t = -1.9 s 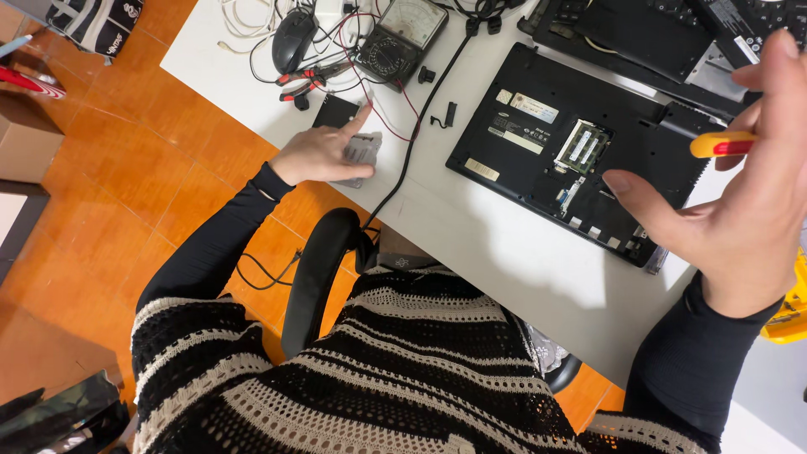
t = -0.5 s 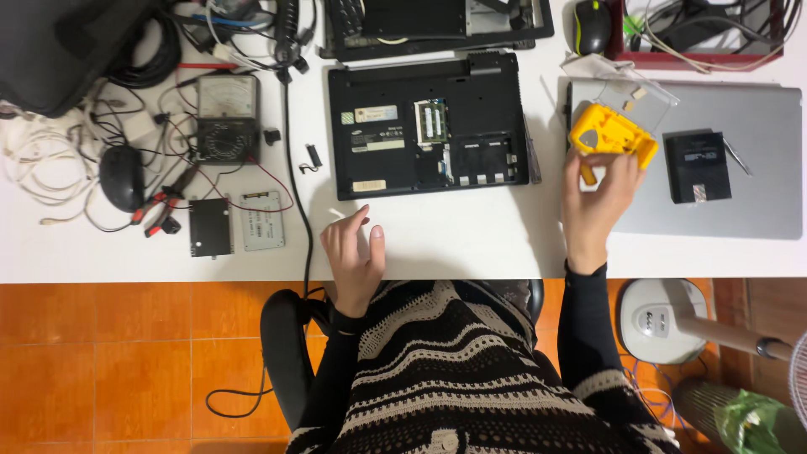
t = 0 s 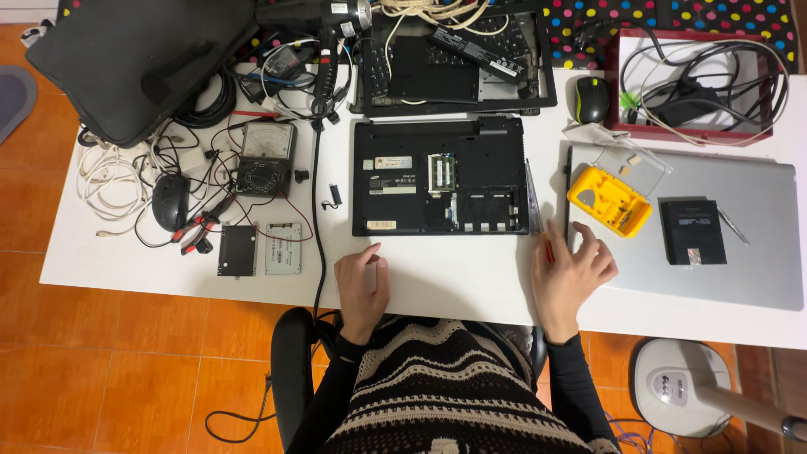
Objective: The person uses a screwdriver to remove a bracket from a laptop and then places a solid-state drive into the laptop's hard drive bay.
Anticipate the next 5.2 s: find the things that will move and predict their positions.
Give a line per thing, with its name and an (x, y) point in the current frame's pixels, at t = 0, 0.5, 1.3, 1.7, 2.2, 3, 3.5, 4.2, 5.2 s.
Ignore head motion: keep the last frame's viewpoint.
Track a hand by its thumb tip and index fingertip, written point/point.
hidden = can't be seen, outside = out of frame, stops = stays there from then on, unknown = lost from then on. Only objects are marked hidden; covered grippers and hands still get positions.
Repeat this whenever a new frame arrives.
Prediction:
red and yellow screwdriver: (549, 248) (537, 239) (537, 239) (537, 239) (537, 239) (537, 239) (537, 239) (537, 239) (592, 221)
left hand: (383, 262)/(378, 246) (381, 262)/(377, 248) (375, 255)/(365, 238) (376, 257)/(366, 238) (379, 256)/(365, 235) (364, 241)/(345, 222) (365, 248)/(344, 233) (369, 242)/(347, 224) (431, 244)/(403, 198)
right hand: (542, 240)/(551, 224) (521, 243)/(531, 230) (530, 244)/(527, 237) (529, 245)/(528, 234) (524, 251)/(524, 235) (515, 256)/(522, 238) (514, 262)/(518, 243) (534, 254)/(545, 238) (609, 236)/(619, 230)

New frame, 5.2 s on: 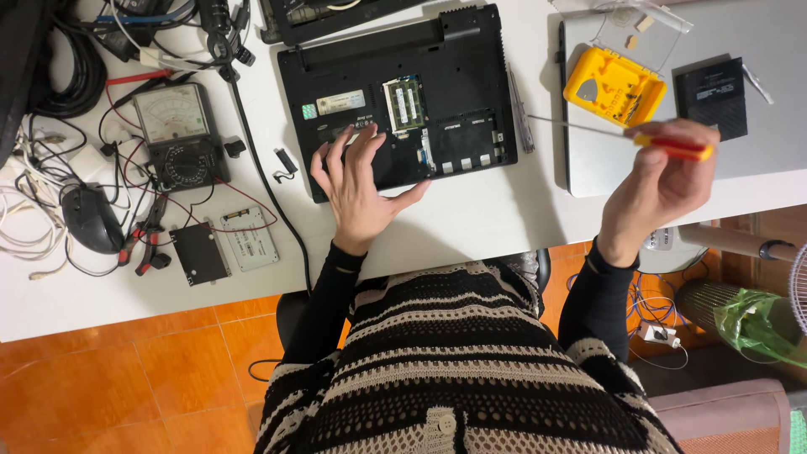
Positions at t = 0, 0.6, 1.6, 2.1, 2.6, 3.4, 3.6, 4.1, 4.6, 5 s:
red and yellow screwdriver: (634, 137) (593, 152) (560, 155) hidden hidden (568, 152) (567, 149) (562, 151) (579, 156) (578, 159)
left hand: (425, 180)/(378, 138) (429, 179)/(390, 136) (431, 177)/(392, 135) (433, 177)/(396, 134) (433, 178)/(397, 135) (434, 178)/(396, 136) (436, 177)/(398, 134) (438, 179)/(396, 135) (432, 182)/(391, 136) (430, 182)/(373, 129)
right hand: (651, 143)/(662, 127) (611, 155)/(635, 132) (561, 155)/(586, 124) (518, 155)/(532, 144) (550, 157)/(551, 148) (582, 143)/(590, 127) (567, 152)/(586, 130) (564, 148)/(591, 126) (596, 157)/(613, 131) (592, 161)/(611, 142)

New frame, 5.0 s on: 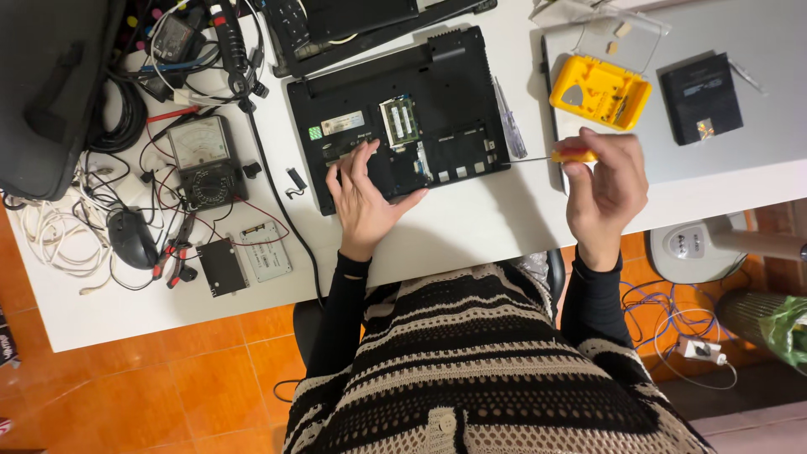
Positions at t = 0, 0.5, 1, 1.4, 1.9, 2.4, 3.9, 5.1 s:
red and yellow screwdriver: (555, 156) (559, 150) (556, 150) (558, 144) (553, 138) (550, 146) (553, 143) (576, 130)
left hand: (424, 190)/(365, 144) (424, 185)/(372, 139) (423, 180)/(376, 137) (423, 179)/(376, 139) (423, 180)/(378, 139) (423, 178)/(378, 136) (421, 181)/(383, 143) (425, 175)/(390, 140)
right hand: (564, 156)/(579, 136) (572, 157)/(585, 135) (564, 161)/(586, 140) (561, 150)/(589, 123) (571, 155)/(589, 121) (559, 154)/(585, 122) (573, 139)/(590, 108) (588, 126)/(622, 98)

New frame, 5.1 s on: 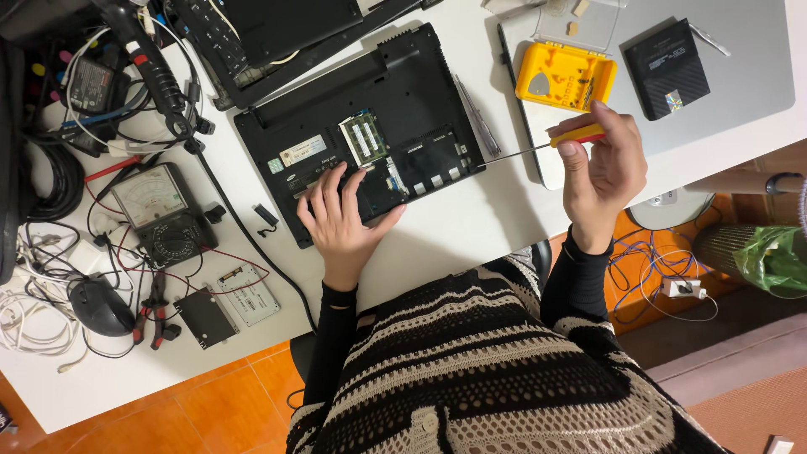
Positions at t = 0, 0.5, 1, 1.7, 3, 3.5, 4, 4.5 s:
red and yellow screwdriver: (549, 144) (626, 131) (569, 146) (558, 150) (663, 71) stops
right hand: (560, 139)/(591, 107) (662, 125)/(705, 99) (596, 137)/(626, 117) (580, 142)/(606, 124) (722, 69)/(758, 51) (717, 66)/(752, 48) (711, 75)/(746, 59) (709, 71)/(747, 57)

